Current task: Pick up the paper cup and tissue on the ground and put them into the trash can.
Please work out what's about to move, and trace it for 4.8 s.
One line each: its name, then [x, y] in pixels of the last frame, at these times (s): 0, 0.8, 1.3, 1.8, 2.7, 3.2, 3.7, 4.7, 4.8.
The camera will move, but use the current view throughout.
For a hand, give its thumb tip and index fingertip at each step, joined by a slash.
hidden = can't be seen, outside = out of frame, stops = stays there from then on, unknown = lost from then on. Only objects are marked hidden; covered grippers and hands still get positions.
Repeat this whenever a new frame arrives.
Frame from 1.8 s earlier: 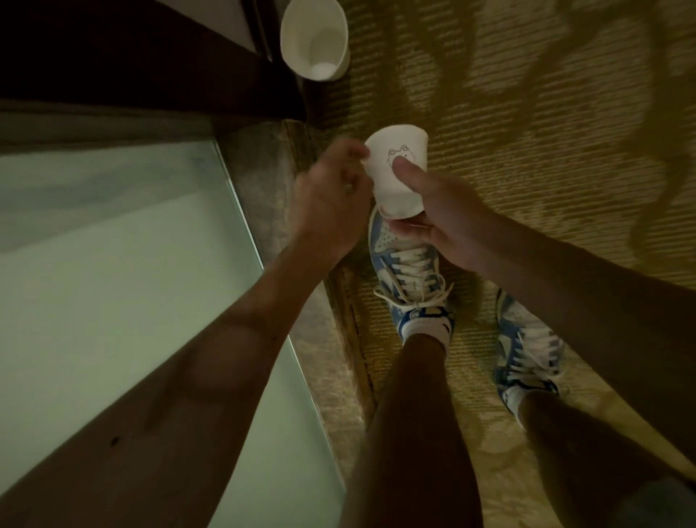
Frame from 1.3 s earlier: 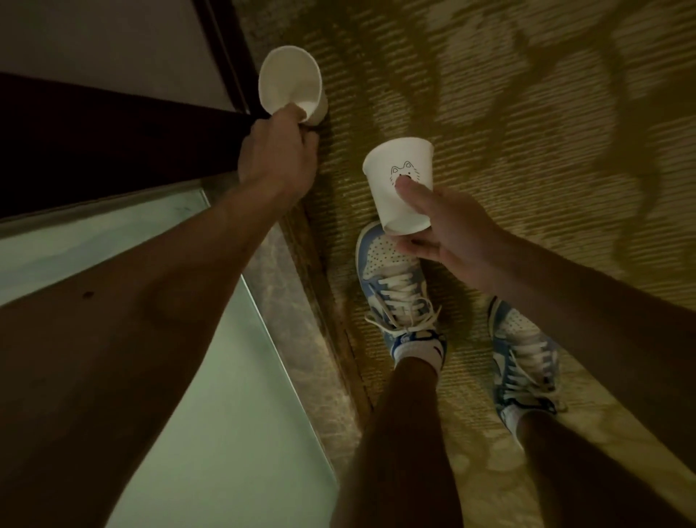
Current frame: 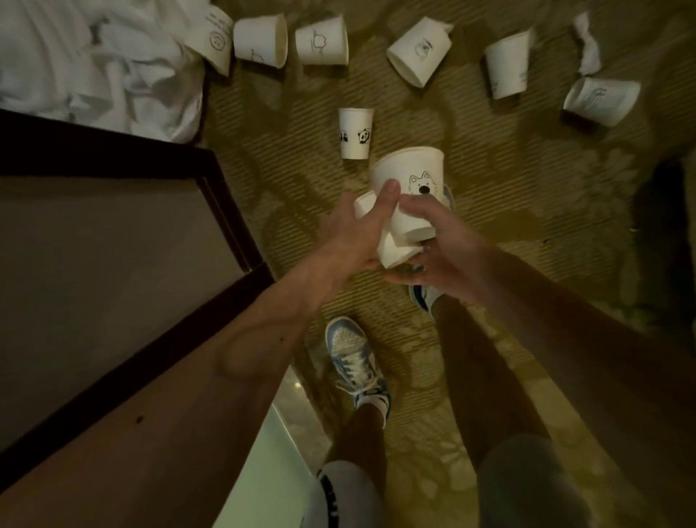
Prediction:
paper cup with dog drawing: [411, 191] [425, 129] [431, 122] hidden hidden hidden hidden hidden hidden
plain white paper cup: [388, 240] [406, 158] [413, 155] hidden hidden hidden hidden hidden hidden
paper cup with panda print: [356, 133] [357, 128] [367, 113] hidden hidden hidden hidden hidden hidden
left hand: [394, 178]/[382, 200] [375, 139]/[343, 137] [390, 121]/[390, 146] unknown
right hand: [396, 202]/[382, 207] [414, 139]/[409, 150] [421, 135]/[412, 147] unknown

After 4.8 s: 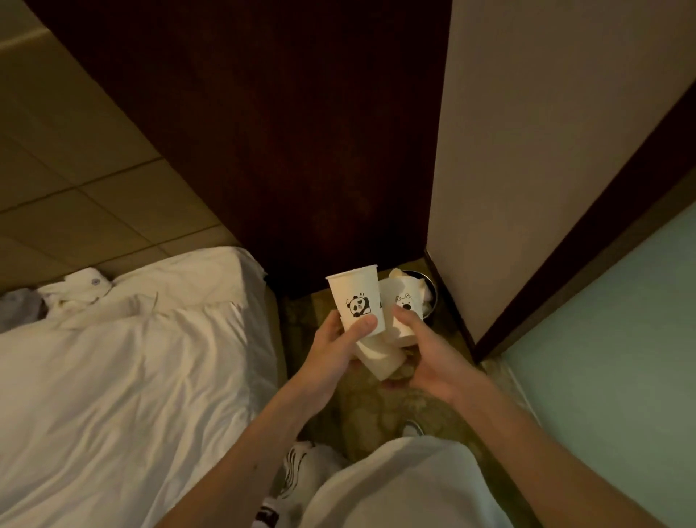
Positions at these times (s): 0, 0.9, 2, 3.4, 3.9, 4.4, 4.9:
paper cup with dog drawing: [403, 307] [387, 282] [406, 304] stops
plain white paper cup: [380, 356] [361, 285] [376, 295] [425, 306] [422, 305] [428, 302] [428, 302]
paper cup with panda print: [358, 300] [371, 247] [381, 268] [390, 270] [394, 274] [405, 288] [400, 289]
left hand: [376, 319]/[365, 303] [370, 257]/[373, 264] [381, 276]/[381, 279] [392, 277]/[390, 282] [394, 282]/[390, 286] [398, 295]/[406, 284] [395, 282]/[392, 280]
right hand: [388, 312]/[380, 317] [386, 280]/[377, 293] [404, 302]/[415, 313] [424, 304]/[434, 313] [423, 302]/[434, 311] [408, 291]/[415, 292] [407, 291]/[416, 292]

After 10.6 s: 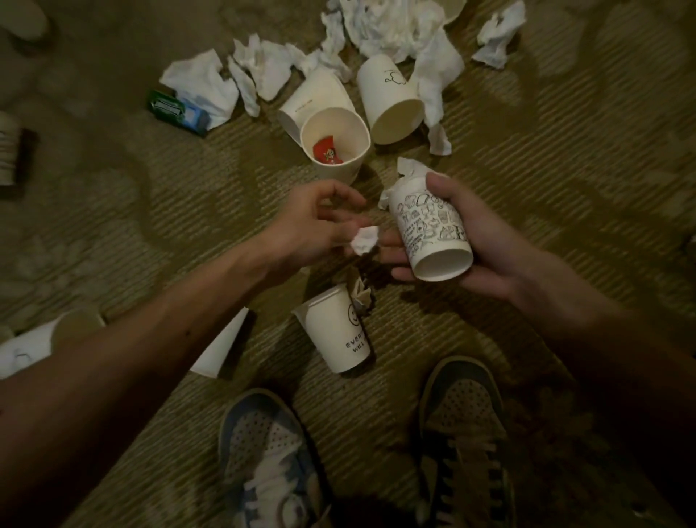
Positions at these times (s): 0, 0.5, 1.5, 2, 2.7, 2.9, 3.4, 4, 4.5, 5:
paper cup with black doodle pattern: [430, 226] [444, 249] [459, 202] [465, 197] [466, 174] [493, 139] [489, 142] [518, 97] [495, 106] [501, 105]
crumpled white tissues: [364, 240] [376, 222] [399, 187] [391, 187] [376, 157] [382, 84] [436, 78] [456, 67] [406, 53] [414, 45]
left hand: [355, 229]/[363, 212] [376, 310]/[371, 262] [388, 151]/[373, 217] [375, 158]/[388, 187] [412, 122]/[411, 139] [428, 45]/[418, 42] [464, 43]/[472, 37] [507, 19]/[465, 50] [436, 4]/outside outside/[427, 12]
right hand: [422, 187]/[387, 213] [440, 210]/[410, 230] [459, 154]/[435, 169] [472, 139]/[421, 161] [482, 92]/[415, 118] [520, 68]/[451, 92] [525, 82]/[462, 108] [552, 24]/[487, 38] [531, 42]/[466, 60] [536, 37]/[471, 54]

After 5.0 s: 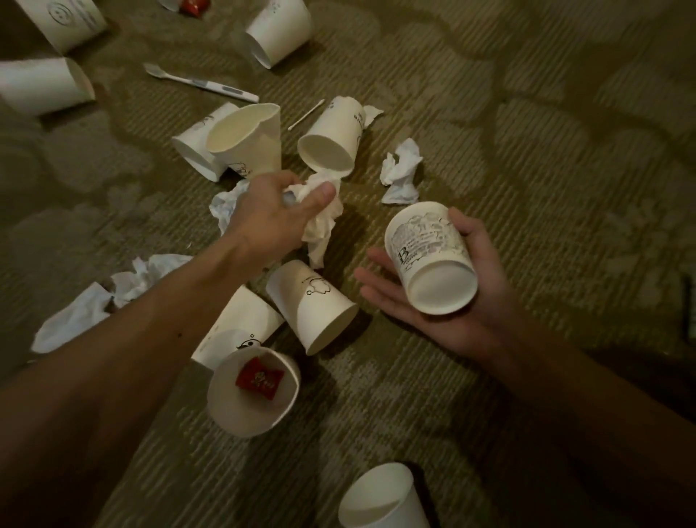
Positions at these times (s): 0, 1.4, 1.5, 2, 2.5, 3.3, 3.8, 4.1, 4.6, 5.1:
paper cup with black doodle pattern: [431, 257] hidden hidden hidden hidden hidden outside outside outside outside
crumpled white tissues: [318, 212] hidden hidden hidden hidden hidden outside outside outside outside

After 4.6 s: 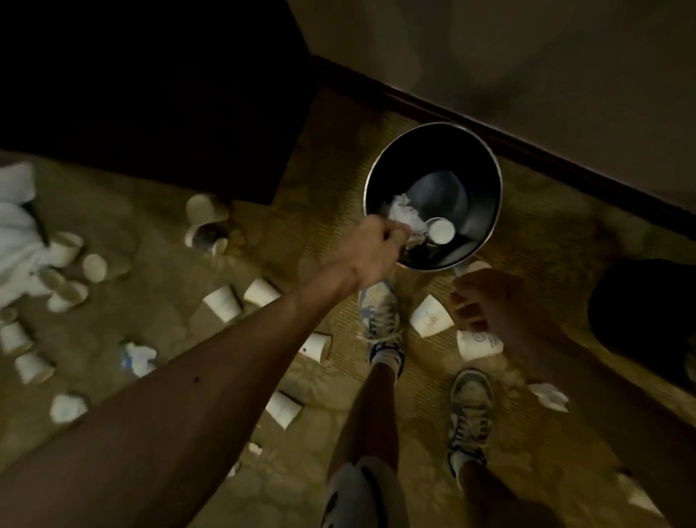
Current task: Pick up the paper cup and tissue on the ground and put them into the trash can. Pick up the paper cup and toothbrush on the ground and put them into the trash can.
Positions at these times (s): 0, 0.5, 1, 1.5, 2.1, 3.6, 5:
white paper cup: [283, 409] [283, 409] [283, 409] [282, 407] [282, 349] [273, 361] [244, 429]
white and gray toothbrush: [256, 359] [256, 359] [256, 359] [256, 359] [256, 359] [256, 355] [256, 438]
cotton swab: [248, 420] [248, 420] [248, 420] [248, 420] [248, 420] [248, 420] [257, 438]
left hand: [405, 228]/[403, 256] [287, 472]/[288, 462] [246, 467]/[244, 461] [277, 413]/[270, 403] [287, 364]/[282, 359] [255, 364]/[251, 362] [259, 443]/[258, 435]
right hand: [455, 288]/[451, 292] [345, 476]/[345, 471] [261, 470]/[259, 466] [269, 411]/[284, 397] [266, 349]/[283, 342] [259, 363]/[278, 361] [233, 434]/[247, 427]

